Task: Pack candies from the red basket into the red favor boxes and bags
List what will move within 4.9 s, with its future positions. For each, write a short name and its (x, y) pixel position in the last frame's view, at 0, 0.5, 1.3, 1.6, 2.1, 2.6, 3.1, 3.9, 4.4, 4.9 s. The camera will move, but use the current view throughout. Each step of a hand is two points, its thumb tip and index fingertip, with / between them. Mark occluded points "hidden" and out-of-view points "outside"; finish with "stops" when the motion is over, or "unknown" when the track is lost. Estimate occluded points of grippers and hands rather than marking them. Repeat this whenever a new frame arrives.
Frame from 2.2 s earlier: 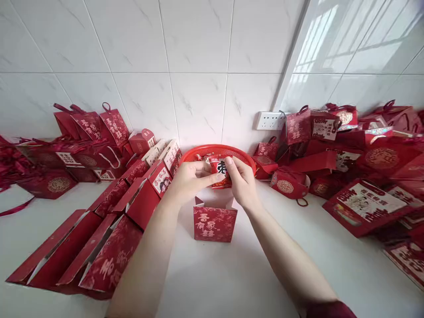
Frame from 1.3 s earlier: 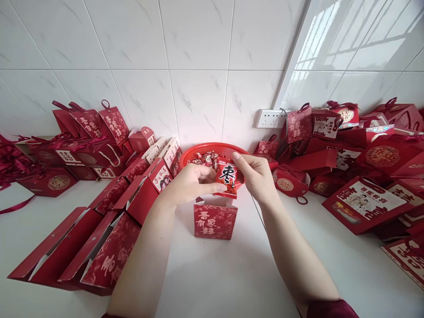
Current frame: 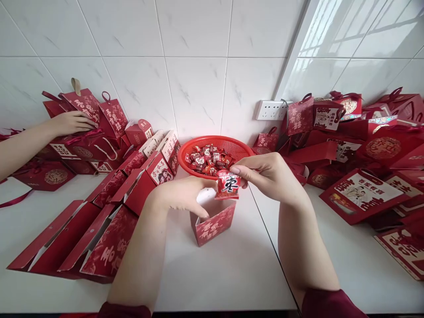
red floral favor box with gold characters: (213, 221) (212, 222) (236, 235) (242, 237) (230, 226) (219, 217) (216, 214) (215, 216) (215, 216) (219, 217)
red jujube packet with black character: (228, 185) (217, 196) (227, 236) hidden hidden hidden hidden hidden hidden hidden
red candy packet with gold edge: hidden hidden hidden hidden hidden hidden hidden hidden (228, 156) (227, 169)
left hand: (207, 218)/(224, 195) (206, 212)/(219, 196) (226, 242)/(249, 219) (223, 235)/(258, 223) unknown
right hand: (233, 171)/(239, 186) (225, 190)/(220, 193) (253, 177)/(250, 177) (231, 168)/(231, 172) (216, 169)/(211, 168) (227, 178)/(221, 175) (223, 181)/(214, 180) (220, 181)/(213, 175) (224, 164)/(223, 158) (233, 176)/(228, 165)

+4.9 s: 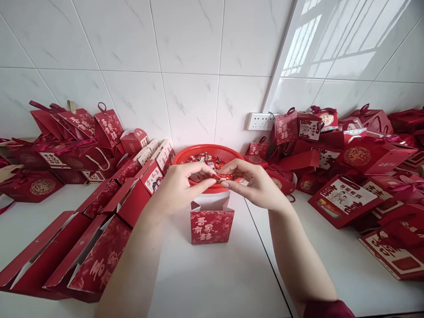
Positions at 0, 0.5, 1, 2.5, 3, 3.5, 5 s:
red floral favor box with gold characters: (211, 223) (211, 223) (211, 223) (214, 222) (219, 219) (223, 217) (214, 210)
red candy packet with gold edge: (220, 178) (228, 193) (226, 179) (231, 177) (238, 193) hidden hidden
left hand: (212, 180)/(214, 179) (212, 191)/(212, 197) (222, 182)/(216, 193) (207, 215)/(210, 213) unknown
right hand: (225, 184)/(220, 174) (241, 196)/(243, 201) (231, 186)/(229, 172) (233, 179)/(230, 184) (251, 193)/(243, 191) (228, 197)/(229, 201) (218, 193)/(220, 200)

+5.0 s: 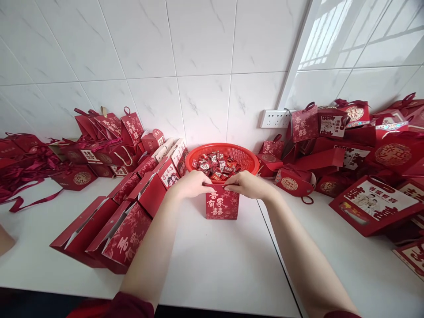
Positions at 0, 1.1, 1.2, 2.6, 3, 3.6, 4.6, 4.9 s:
red floral favor box with gold characters: (222, 202) (167, 127) stops
red favor box with gold medallion and cord handles: hidden (290, 163) (290, 163) (292, 175) (265, 203) (195, 221) (240, 186) (222, 163)
left hand: (214, 191)/(205, 194) (163, 117)/(163, 114) (163, 117)/(160, 114) (255, 222)/(258, 208) (245, 192)/(245, 182) (216, 206)/(226, 188) (225, 169)/(222, 176) (203, 145)/(193, 159)
right hand: (226, 188)/(228, 194) (294, 150)/(291, 152) (296, 148)/(293, 150) (306, 182)/(303, 178) (271, 173)/(263, 178) (210, 221)/(206, 211) (260, 163)/(259, 171) (262, 158)/(249, 149)

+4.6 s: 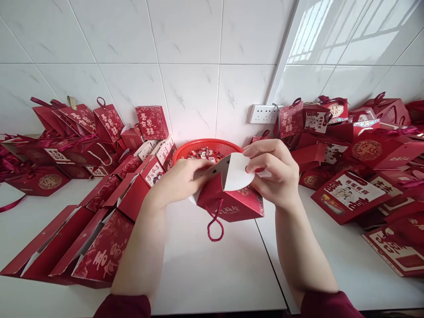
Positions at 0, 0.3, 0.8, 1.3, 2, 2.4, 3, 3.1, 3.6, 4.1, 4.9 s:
red favor box with gold medallion and cord handles: (230, 190) (211, 166) (222, 175) (220, 180) (208, 180) (208, 204) (229, 209) (229, 209) (229, 207) (209, 206) (210, 208)
left hand: (214, 172)/(211, 178) (189, 146)/(178, 163) (216, 158)/(217, 155) (215, 164)/(211, 170) (204, 161)/(202, 164) (200, 187)/(200, 187) (202, 181)/(197, 184) (202, 179)/(197, 184) (218, 207)/(223, 199) (196, 187)/(209, 186) (200, 186)/(210, 182)
right hand: (251, 166)/(250, 175) (252, 159)/(239, 150) (234, 160)/(244, 176) (230, 163)/(230, 160) (223, 189)/(220, 192) (233, 194)/(227, 201) (238, 164)/(232, 168) (235, 163)/(229, 166) (219, 177)/(213, 163) (218, 165)/(217, 166) (230, 171)/(224, 170)

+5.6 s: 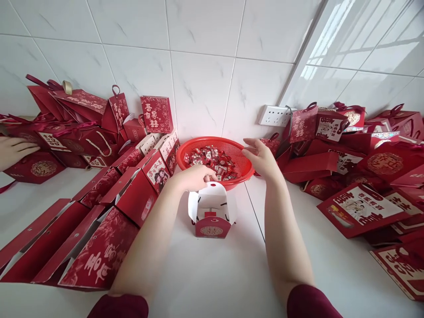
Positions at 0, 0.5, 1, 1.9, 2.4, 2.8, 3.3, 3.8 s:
left hand: (203, 187)/(217, 183) (206, 187)/(217, 182) (206, 187)/(218, 182) (206, 187)/(218, 182) (212, 149)/(217, 170) (223, 156)/(219, 161) (219, 161)/(213, 166) (223, 165)/(213, 173)
right hand: (243, 151)/(241, 142) (217, 184)/(208, 185) (223, 163)/(216, 158) (220, 173)/(223, 170) (227, 152)/(225, 154) (233, 159)/(233, 161) (230, 164)/(227, 160) (233, 159)/(229, 163)

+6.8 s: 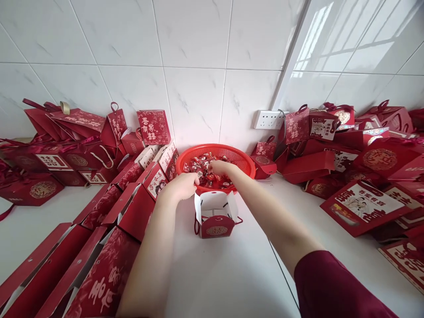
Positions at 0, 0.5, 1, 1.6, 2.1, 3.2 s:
orange-red candy packet: hidden hidden (223, 189) (225, 199) (241, 228) hidden
left hand: (193, 189)/(198, 187) (196, 190)/(200, 187) (204, 194)/(207, 193) (234, 203)/(224, 208) (239, 250)/(232, 241) (200, 198)/(205, 191)
right hand: (210, 178)/(211, 176) (214, 183)/(216, 180) (233, 187)/(234, 186) (235, 187)/(236, 190) (245, 223)/(241, 242) unknown

